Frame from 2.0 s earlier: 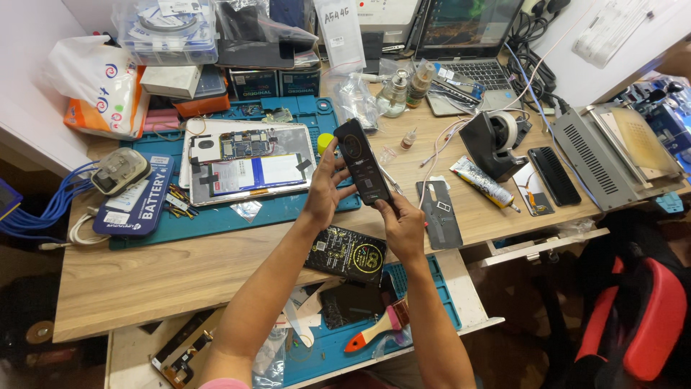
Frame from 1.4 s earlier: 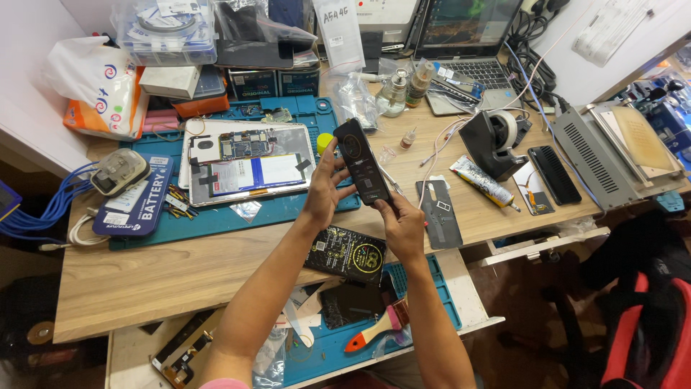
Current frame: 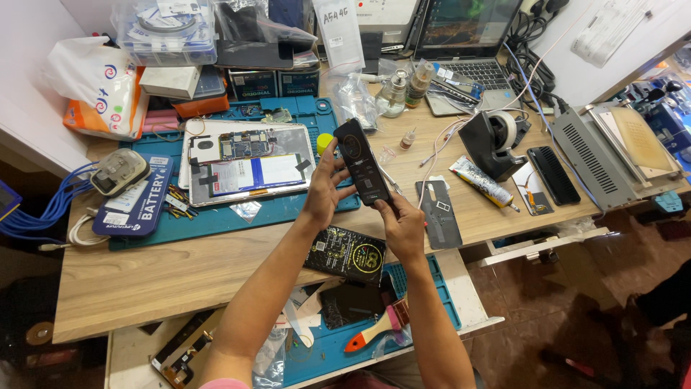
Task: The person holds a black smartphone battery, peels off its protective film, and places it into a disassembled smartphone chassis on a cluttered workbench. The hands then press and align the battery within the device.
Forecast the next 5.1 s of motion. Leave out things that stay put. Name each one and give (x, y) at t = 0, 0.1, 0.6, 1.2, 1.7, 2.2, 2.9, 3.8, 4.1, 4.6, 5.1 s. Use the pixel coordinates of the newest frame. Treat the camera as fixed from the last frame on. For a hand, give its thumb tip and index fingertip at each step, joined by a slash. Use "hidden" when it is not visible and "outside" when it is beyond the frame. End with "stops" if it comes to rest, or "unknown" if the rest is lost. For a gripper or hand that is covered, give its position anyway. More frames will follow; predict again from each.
left hand: (328, 153)/(336, 140) (327, 154)/(335, 140) (320, 153)/(336, 139) (320, 152)/(343, 144) (350, 165)/(344, 139) (368, 191)/(346, 141) (363, 185)/(342, 145) (358, 187)/(345, 141) (355, 182)/(344, 138) stops
right hand: (378, 200)/(375, 193) (379, 199)/(375, 192) (392, 195)/(387, 192) (392, 194)/(387, 193) (389, 195)/(384, 194) (392, 193)/(385, 194) (384, 193)/(379, 191) (391, 193)/(384, 194) (388, 195)/(381, 199) stops

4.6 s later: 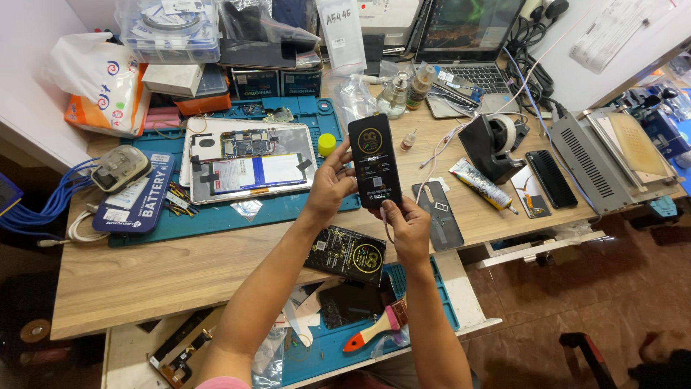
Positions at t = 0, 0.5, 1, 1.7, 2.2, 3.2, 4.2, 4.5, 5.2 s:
black smartphone with open back: (375, 161) (375, 163) (374, 163) (374, 163) (375, 163) (375, 164) (377, 155) (387, 144) (371, 148)
white charging cable: (420, 190) (418, 191) (418, 191) (417, 191) (418, 191) (417, 191) (425, 188) (424, 183) (420, 173)
left hand: (354, 182)/(351, 139) (353, 182)/(351, 142) (354, 180)/(350, 140) (354, 177)/(349, 138) (354, 178)/(350, 138) (357, 175)/(347, 142) (360, 171)/(349, 130) (370, 156)/(363, 116) (354, 156)/(352, 134)
right hand: (385, 197)/(381, 195) (386, 197)/(380, 196) (387, 197)/(382, 198) (387, 200)/(381, 200) (385, 200)/(381, 202) (390, 197)/(383, 199) (387, 196)/(383, 196) (394, 189)/(389, 190) (384, 180)/(380, 176)

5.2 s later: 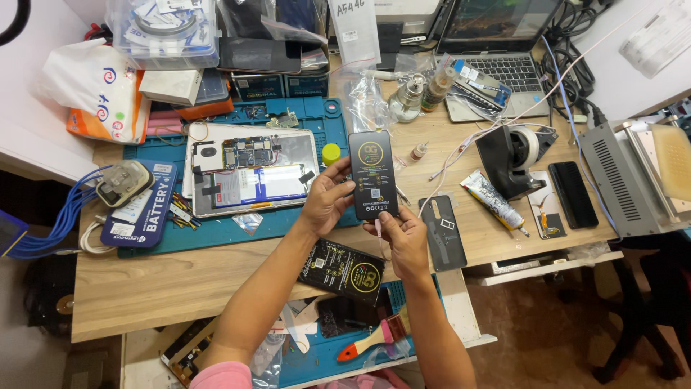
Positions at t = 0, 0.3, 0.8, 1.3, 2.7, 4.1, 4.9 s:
right hand: (383, 212)/(380, 204) (383, 207)/(380, 197) (382, 208)/(380, 199) (380, 209)/(378, 198) (369, 212)/(373, 198) (380, 204)/(377, 196) (376, 206)/(377, 196)

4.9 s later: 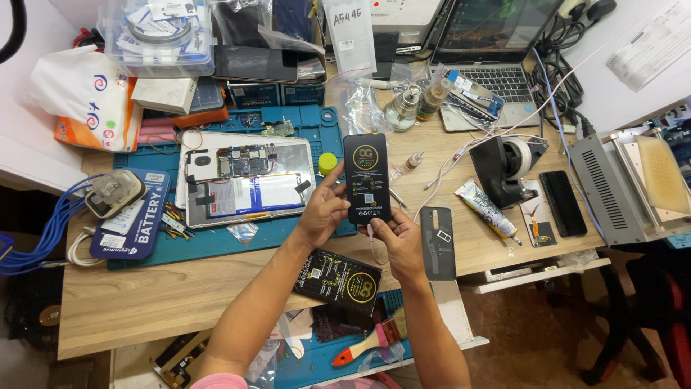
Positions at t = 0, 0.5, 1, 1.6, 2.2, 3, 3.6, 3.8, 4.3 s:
black smartphone with open back: (367, 178) (366, 177) (366, 177) (365, 176) (363, 176) (361, 177) (357, 178) (357, 179) (351, 182)
left hand: (348, 206)/(346, 162) (348, 205)/(346, 160) (349, 206)/(346, 159) (343, 188)/(342, 159) (344, 184)/(354, 170) (348, 186)/(354, 168) (347, 186)/(353, 169) (346, 186)/(352, 168) (351, 190)/(344, 165)
right hand: (373, 218)/(373, 208) (372, 218)/(374, 206) (371, 220)/(374, 206) (372, 218)/(371, 210) (370, 219)/(370, 208) (368, 217)/(371, 203) (367, 221)/(370, 206) (365, 220)/(369, 205) (367, 214)/(381, 189)

